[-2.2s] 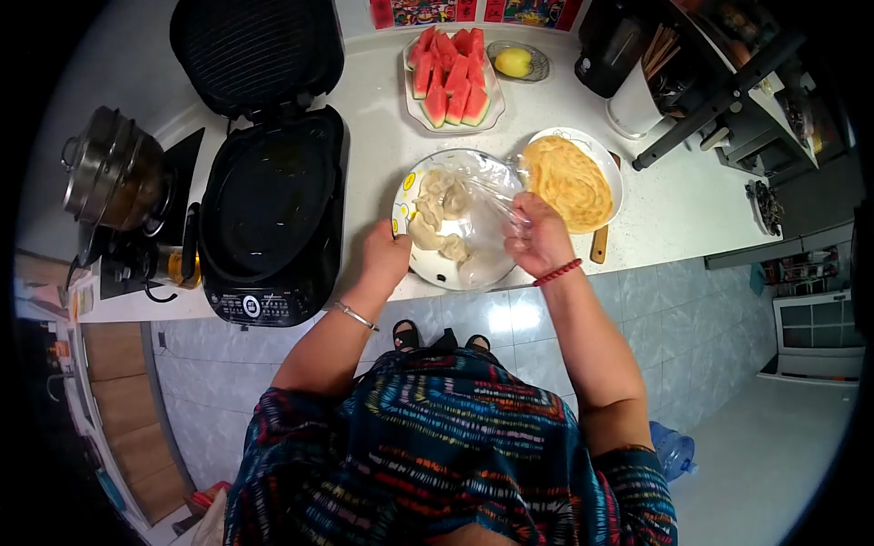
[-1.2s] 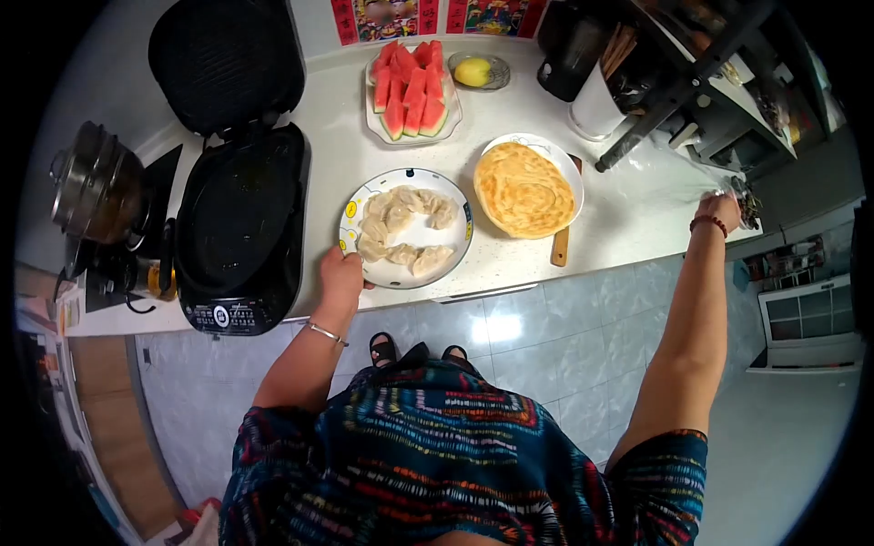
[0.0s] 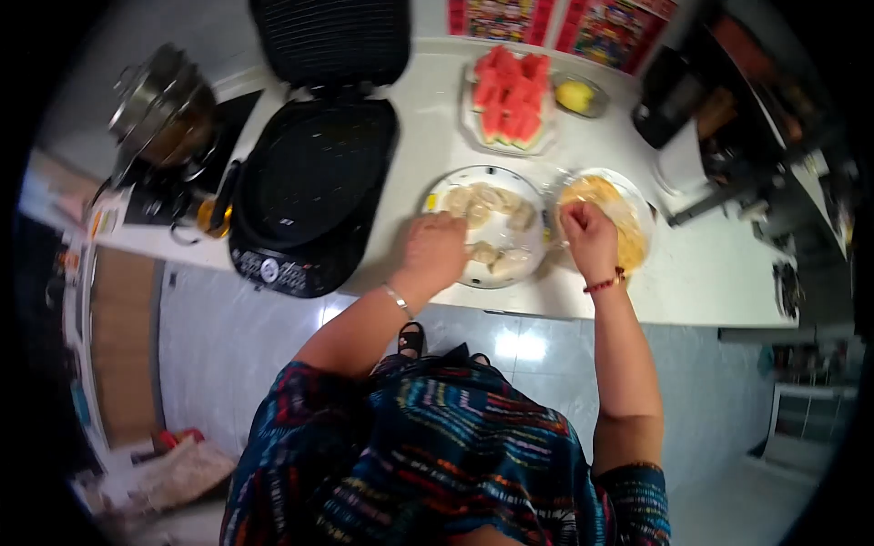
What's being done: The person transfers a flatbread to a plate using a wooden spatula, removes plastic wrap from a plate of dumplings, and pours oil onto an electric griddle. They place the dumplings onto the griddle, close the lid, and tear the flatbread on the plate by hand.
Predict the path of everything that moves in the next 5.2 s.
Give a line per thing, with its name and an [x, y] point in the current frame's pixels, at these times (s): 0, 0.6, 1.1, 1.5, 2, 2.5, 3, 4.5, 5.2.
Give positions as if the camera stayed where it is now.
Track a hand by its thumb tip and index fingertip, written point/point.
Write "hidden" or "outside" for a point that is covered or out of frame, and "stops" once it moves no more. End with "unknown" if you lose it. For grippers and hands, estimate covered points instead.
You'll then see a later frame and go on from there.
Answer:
clear plastic wrap: [563, 212] [576, 219] [693, 253] [693, 253] [693, 253] [693, 253] [693, 253] hidden hidden
wooden spatula: [621, 285] [621, 285] [621, 285] [630, 275] [680, 198] [494, 159] [291, 125] [277, 183] [350, 125]
left hand: [466, 254]/[459, 234] [459, 257]/[460, 244] [460, 248]/[459, 240] [463, 256]/[462, 244] [462, 265]/[462, 241] [324, 342]/[321, 330] [235, 278]/[237, 272] [242, 259]/[238, 257] [240, 258]/[237, 258]
right hand: [564, 222]/[566, 214] [612, 216]/[615, 215] [695, 279]/[709, 272] [615, 291]/[636, 278] [688, 245]/[685, 231] [560, 204]/[555, 185] [306, 124]/[313, 118] [279, 194]/[294, 189] [343, 105]/[363, 91]

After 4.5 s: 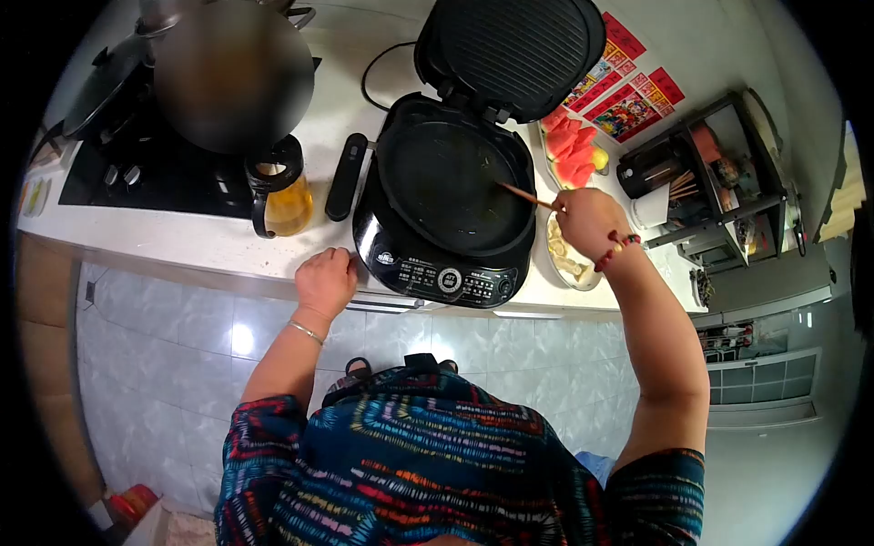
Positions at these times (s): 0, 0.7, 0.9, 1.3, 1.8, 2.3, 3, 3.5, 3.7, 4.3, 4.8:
wooden spatula: [527, 197] [513, 152] [493, 134] [441, 111] [461, 122] [457, 147] [460, 165] [448, 163] [448, 145] [466, 186] [479, 232]
right hand: [564, 214]/[561, 211] [522, 135]/[530, 128] [494, 120]/[496, 101] [466, 95]/[458, 81] [478, 116]/[476, 105] [481, 129]/[472, 129] [491, 153]/[485, 154] [482, 158]/[477, 157] [477, 143]/[474, 144] [498, 186]/[491, 182] [534, 248]/[529, 242]

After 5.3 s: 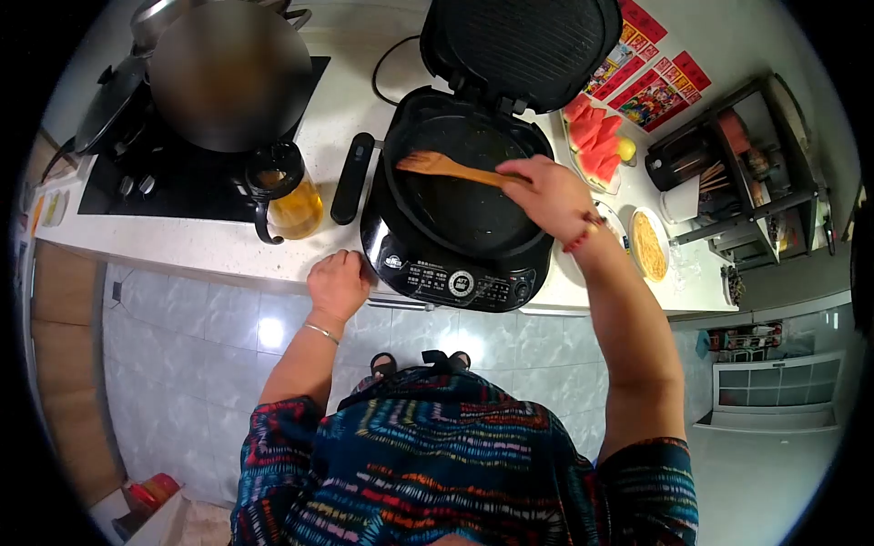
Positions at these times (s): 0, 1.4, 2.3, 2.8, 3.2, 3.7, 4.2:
wooden spatula: [464, 172] [522, 158] [526, 147] [518, 207] [477, 210] [485, 207] [485, 207]
pale dumpling: hidden hidden hidden hidden hidden [645, 276] [624, 273]
left hand: [360, 273]/[356, 265] [359, 269]/[354, 263] [361, 271]/[356, 265] [361, 272]/[355, 266] [361, 272]/[357, 266] [353, 275]/[349, 269] [570, 250]/[573, 249]
right hand: [517, 188]/[511, 178] [569, 186]/[563, 174] [567, 163]/[566, 160] [562, 205]/[555, 201] [502, 261]/[502, 252] [589, 285]/[593, 269] [618, 272]/[616, 268]

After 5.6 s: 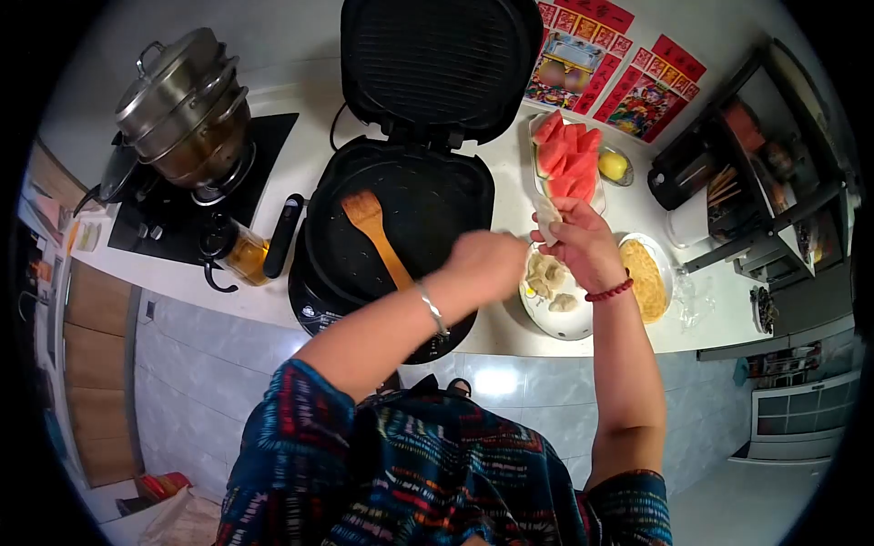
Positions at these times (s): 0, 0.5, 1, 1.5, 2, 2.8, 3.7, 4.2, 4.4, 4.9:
wooden spatula: [382, 246] [382, 246] [382, 246] [382, 246] [382, 246] [382, 246] [382, 246] [375, 252] [362, 266] [365, 262]
pale dumpling: hidden [414, 196] [403, 190] [404, 192] [405, 196] [398, 172] [401, 184] stops
pale dumpling: [548, 221] [455, 202] [432, 193] [427, 189] [425, 195] [420, 187] stops
pale dumpling: hidden hidden hidden hidden hidden hidden [555, 263] [540, 257] [527, 221] [434, 205]
left hand: [513, 266]/[503, 266] [415, 189]/[407, 181] [399, 182]/[393, 173] [399, 184]/[398, 171] [399, 184]/[398, 174] [387, 182]/[382, 176] [433, 236]/[422, 231] [406, 282]/[391, 275] [371, 284]/[364, 277] [395, 274]/[367, 260]
right hand: [555, 221]/[550, 203] [468, 203]/[475, 195] [441, 191]/[452, 189] [444, 180]/[447, 180] [439, 184]/[441, 180] [435, 180]/[433, 176] [551, 274]/[555, 262] [546, 261]/[552, 246] [522, 233]/[535, 218] [480, 191]/[490, 178]

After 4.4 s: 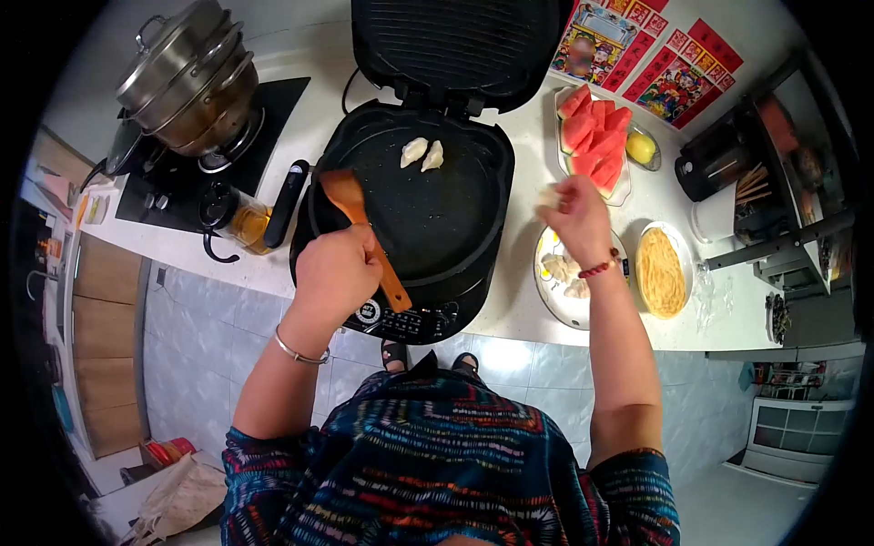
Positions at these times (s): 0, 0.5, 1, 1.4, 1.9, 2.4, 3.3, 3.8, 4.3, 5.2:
wooden spatula: [366, 239] [370, 235] [364, 232] [323, 251] [291, 252] [300, 239] [268, 258] [262, 260] [288, 240] [303, 245]
pale dumpling: [548, 199] [450, 175] stops
pale dumpling: hidden hidden [579, 288] [592, 281] [406, 188] [364, 179] stops
pale dumpling: hidden hidden [604, 251] [604, 251] hidden hidden [449, 197] [391, 194] [384, 189] [384, 189]
pale dumpling: hidden hidden [582, 240] [582, 240] hidden hidden hidden hidden hidden [511, 197]
left hand: [374, 259]/[366, 252] [401, 249]/[371, 232] [364, 251]/[349, 223] [321, 307]/[311, 285] [280, 314]/[274, 290] [285, 300]/[279, 272] [263, 318]/[252, 292] [252, 321]/[244, 296] [273, 305]/[265, 277] [293, 306]/[284, 277]
right hand: [542, 212]/[557, 197] [499, 163]/[511, 150] [587, 298]/[585, 284] [587, 289]/[589, 274] [415, 192]/[414, 183] [600, 242]/[606, 232] [456, 195]/[457, 182] [405, 195]/[396, 189] [601, 225]/[597, 215] [508, 209]/[519, 191]

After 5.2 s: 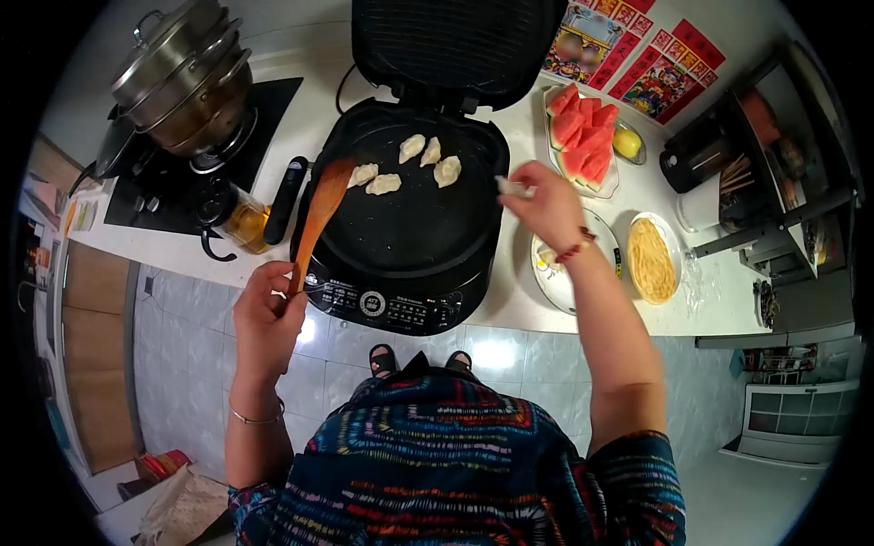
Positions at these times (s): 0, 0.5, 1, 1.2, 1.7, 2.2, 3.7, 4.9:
wooden spatula: [309, 238] [299, 248] [325, 233] [327, 236] [300, 248] [302, 229] stops
pale dumpling: [512, 187] [411, 191] [421, 194] stops
pale dumpling: [580, 244] [580, 244] [585, 234] [582, 233] [399, 204] [384, 218] stops
left hand: [300, 299]/[291, 269] [286, 314]/[279, 285] [306, 304]/[299, 270] [310, 303]/[302, 272] [291, 314]/[283, 282] [290, 300]/[281, 269] [288, 297]/[279, 265] [280, 301]/[271, 267]
right hand: [509, 200]/[518, 182] [419, 190]/[428, 182] [584, 232]/[590, 229] [583, 236]/[591, 230] [407, 216]/[403, 195] [532, 204]/[534, 189] [553, 227]/[555, 214] [439, 230]/[436, 226]

